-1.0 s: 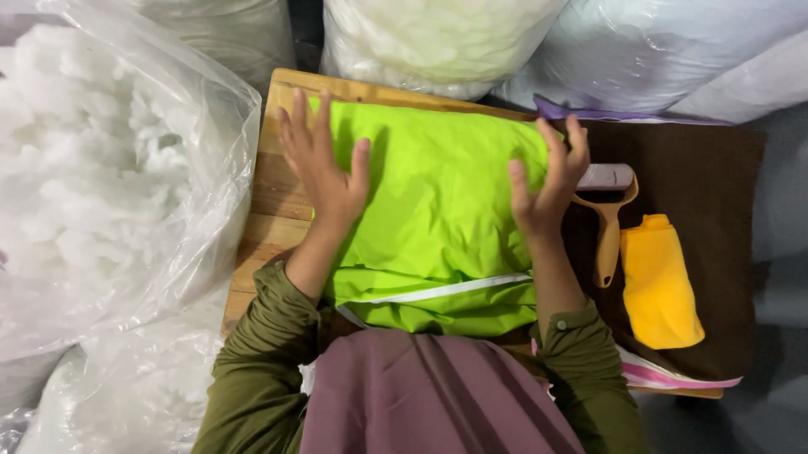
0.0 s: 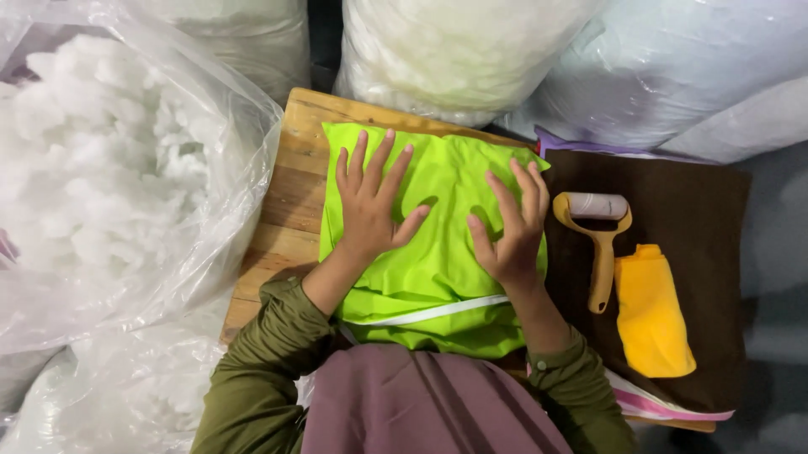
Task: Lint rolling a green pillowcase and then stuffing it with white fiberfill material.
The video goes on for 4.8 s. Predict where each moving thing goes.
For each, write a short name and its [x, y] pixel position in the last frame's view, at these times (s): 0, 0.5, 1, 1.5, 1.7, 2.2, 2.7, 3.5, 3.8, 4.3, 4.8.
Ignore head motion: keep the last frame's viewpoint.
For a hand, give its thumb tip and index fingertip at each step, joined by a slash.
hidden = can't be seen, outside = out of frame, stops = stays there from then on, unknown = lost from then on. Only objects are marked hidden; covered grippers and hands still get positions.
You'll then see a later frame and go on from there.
lime green pillowcase: [436, 236] [437, 238] [474, 233] [485, 250] [445, 239] [450, 223] [456, 225] [456, 213] [462, 197] [450, 204] [452, 188]
left hand: [434, 204]/[418, 147] [393, 329]/[386, 278] [314, 250]/[309, 252] [265, 194]/[288, 176] [244, 194]/[271, 108] [354, 209]/[302, 137] [271, 167]/[349, 154] [322, 170]/[330, 130] [394, 192]/[390, 166] [413, 198]/[416, 181] [429, 228]/[443, 138]
right hand: [466, 211]/[481, 170] [511, 320]/[516, 278] [620, 238]/[615, 201] [709, 221]/[659, 190] [653, 213]/[631, 197] [570, 226]/[606, 188] [616, 197]/[606, 159] [549, 224]/[545, 225] [478, 230]/[458, 215] [504, 253]/[480, 241] [474, 221]/[458, 161]

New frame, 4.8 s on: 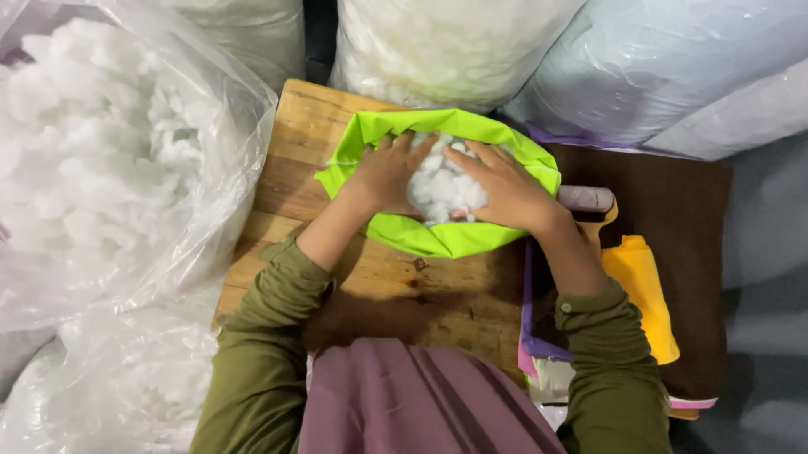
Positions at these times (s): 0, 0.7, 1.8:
lime green pillowcase: [442, 183] [439, 195] [400, 222]
left hand: [420, 222]/[434, 135] [416, 226]/[422, 201] [80, 205]/[72, 160]
right hand: [464, 215]/[449, 156] [454, 229]/[452, 209] [151, 222]/[129, 202]

